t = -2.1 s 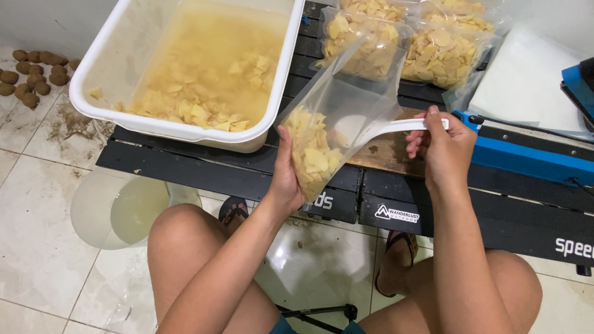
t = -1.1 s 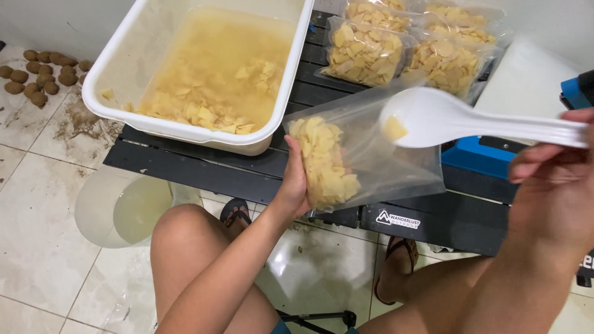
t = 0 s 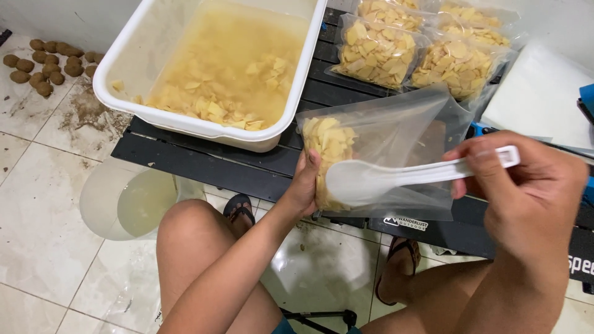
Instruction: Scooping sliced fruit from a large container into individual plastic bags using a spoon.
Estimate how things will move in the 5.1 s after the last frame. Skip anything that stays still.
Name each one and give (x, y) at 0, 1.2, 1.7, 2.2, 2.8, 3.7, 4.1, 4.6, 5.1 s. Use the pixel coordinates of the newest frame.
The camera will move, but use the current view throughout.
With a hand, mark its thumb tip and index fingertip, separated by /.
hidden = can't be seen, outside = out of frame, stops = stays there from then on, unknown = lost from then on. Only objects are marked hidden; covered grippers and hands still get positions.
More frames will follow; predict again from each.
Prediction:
white plastic spoon: (408, 175) (411, 7) (271, 11) (263, 43) (241, 77) (242, 80) (239, 78) (223, 96) (220, 100)
open clear plastic bag of yellow slices: (371, 151) (363, 156) (373, 173) (370, 168) (374, 168) (372, 168) (372, 171) (371, 172) (371, 178)
left hand: (311, 155)/(333, 135) (291, 145)/(344, 147) (301, 152)/(355, 147) (302, 148)/(354, 145) (300, 147)/(357, 148) (301, 150)/(360, 151) (305, 152)/(358, 151) (309, 156)/(353, 152) (314, 161)/(355, 150)
right hand: (471, 145)/(460, 149) (469, 32)/(456, 23) outside (284, 13)/(286, 20) (264, 51)/(258, 54) (268, 51)/(263, 56) (269, 43)/(264, 51) (261, 63)/(245, 65) (264, 76)/(243, 74)

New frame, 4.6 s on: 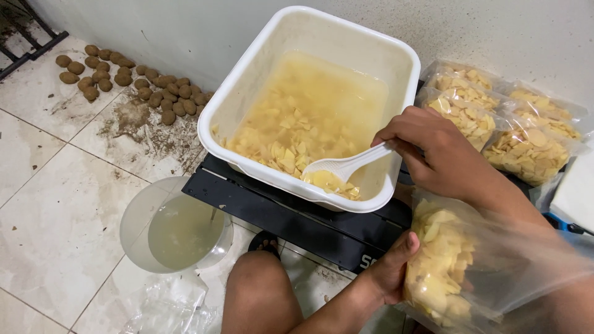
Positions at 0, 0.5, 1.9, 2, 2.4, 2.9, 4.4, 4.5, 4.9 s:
white plastic spoon: (346, 167) (348, 174) (371, 166) (369, 173) (365, 177) (363, 178) hidden outside outside
open clear plastic bag of yellow slices: (483, 267) (486, 276) (482, 268) (482, 268) (482, 272) (479, 277) (472, 229) (477, 239) (510, 272)
left hand: (412, 236)/(448, 234) (423, 244)/(454, 234) (428, 248)/(449, 234) (429, 250)/(451, 236) (431, 250)/(453, 238) (433, 250)/(454, 238) (394, 210)/(404, 192) (401, 212)/(422, 203) (425, 231)/(454, 228)
right hand: (395, 145)/(379, 145) (402, 161)/(384, 157) (429, 153)/(411, 149) (427, 158)/(405, 154) (423, 168)/(403, 160) (427, 174)/(401, 164) unknown

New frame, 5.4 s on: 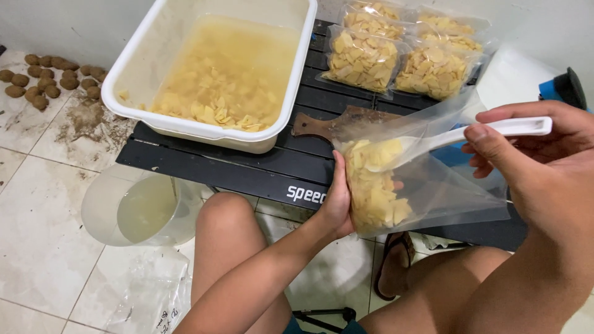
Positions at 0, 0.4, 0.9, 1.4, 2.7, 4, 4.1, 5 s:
white plastic spoon: (441, 140) (440, 139) (442, 135) (435, 139) (431, 142) (427, 144) (434, 143) (430, 133)
left hand: (333, 154)/(386, 159) (343, 157)/(397, 165) (338, 154)/(389, 161) (334, 153)/(385, 158) (343, 155)/(384, 158) (342, 156)/(378, 157) (342, 156)/(377, 157) (337, 157)/(372, 153)
right hand: (471, 127)/(486, 112) (457, 122)/(476, 112) (469, 116)/(485, 108) (463, 125)/(474, 112) (449, 134)/(458, 121) (449, 131)/(455, 121) (463, 129)/(469, 118) (484, 117)/(478, 102)

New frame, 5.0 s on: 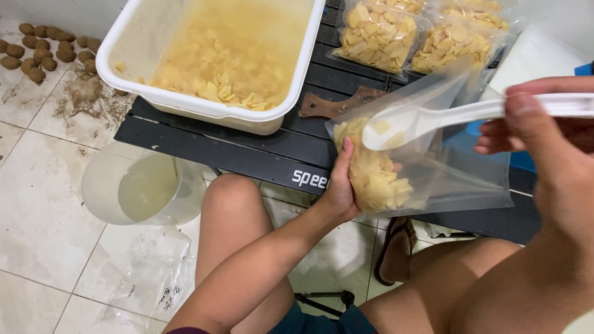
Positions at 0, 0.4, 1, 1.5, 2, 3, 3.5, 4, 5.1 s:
white plastic spoon: (455, 115) (441, 116) (461, 121) (458, 138) (460, 135) (459, 141) (464, 87) (468, 52) (227, 44)
open clear plastic bag of yellow slices: (413, 155) (402, 153) (410, 151) (407, 143) (407, 143) (402, 142) (381, 131) (372, 143) (360, 132)
left hand: (346, 141)/(383, 137) (340, 137)/(385, 137) (334, 140)/(381, 132) (337, 141)/(369, 130) (338, 143)/(377, 131) (332, 138)/(373, 127) (315, 129)/(350, 126) (305, 136)/(351, 132) (315, 133)/(346, 119)
right hand: (524, 97)/(516, 79) (479, 103)/(488, 88) (516, 104)/(511, 89) (516, 120)/(516, 108) (506, 119)/(507, 108) (513, 117)/(508, 107) unknown

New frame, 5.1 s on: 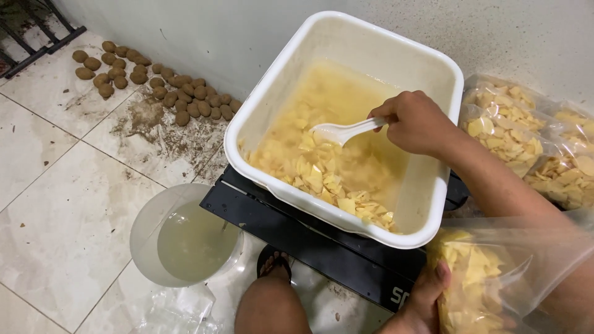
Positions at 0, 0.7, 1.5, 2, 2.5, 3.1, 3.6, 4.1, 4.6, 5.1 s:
white plastic spoon: (347, 133) (367, 149) (382, 148) (376, 151) (358, 158) (367, 159) (348, 169) (366, 181) (386, 181) (384, 172)
open clear plastic bag of yellow slices: (501, 276) (507, 285) stops
left hand: (444, 264)/(466, 243) (444, 267)/(491, 254) (441, 263)/(490, 256) (443, 266)/(490, 258) (442, 267)/(488, 256) (445, 269)/(492, 258) (445, 268)/(491, 260) (445, 271)/(487, 253) (445, 269)/(487, 261) (445, 270)/(491, 265)
right hand: (404, 127)/(374, 126) (432, 138)/(396, 131) (443, 129)/(412, 125) (442, 132)/(411, 125) (417, 143)/(387, 136) (429, 143)/(398, 137) (403, 150)/(374, 151) (431, 162)/(398, 161) (461, 174)/(423, 164) (458, 165)/(422, 155)

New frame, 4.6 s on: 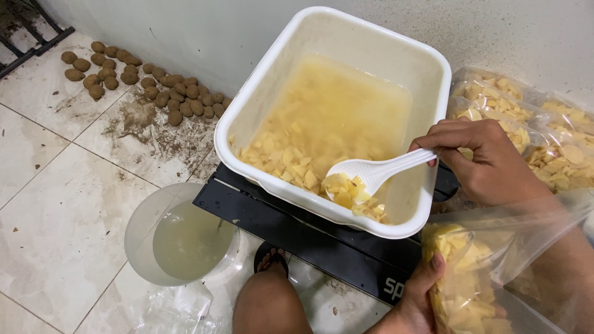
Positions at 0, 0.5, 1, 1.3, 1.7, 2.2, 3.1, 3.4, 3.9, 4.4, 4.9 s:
white plastic spoon: (378, 171) (376, 162) (375, 179) (378, 187) (378, 188) (390, 172) (397, 178) (416, 169) outside outside outside
open clear plastic bag of yellow slices: (497, 271) (497, 271) (497, 273) (498, 276) (495, 279) (496, 276) (495, 283) (490, 276) (497, 270) (495, 255) (506, 264)
left hand: (438, 256)/(480, 247) (438, 257)/(483, 251) (440, 260)/(489, 245) (447, 270)/(495, 241) (448, 266)/(476, 248) (454, 267)/(467, 241) (408, 241)/(466, 236) (403, 230)/(469, 243) (409, 232)/(458, 239) (429, 242)/(441, 230) (452, 263)/(446, 235)
right hand: (451, 161)/(413, 152) (448, 152)/(412, 143) (457, 173)/(416, 162) (465, 190)/(418, 172) (468, 189)/(421, 177) (456, 165)/(428, 157) (463, 177)/(435, 166) (489, 174)/(468, 155) outside outside outside

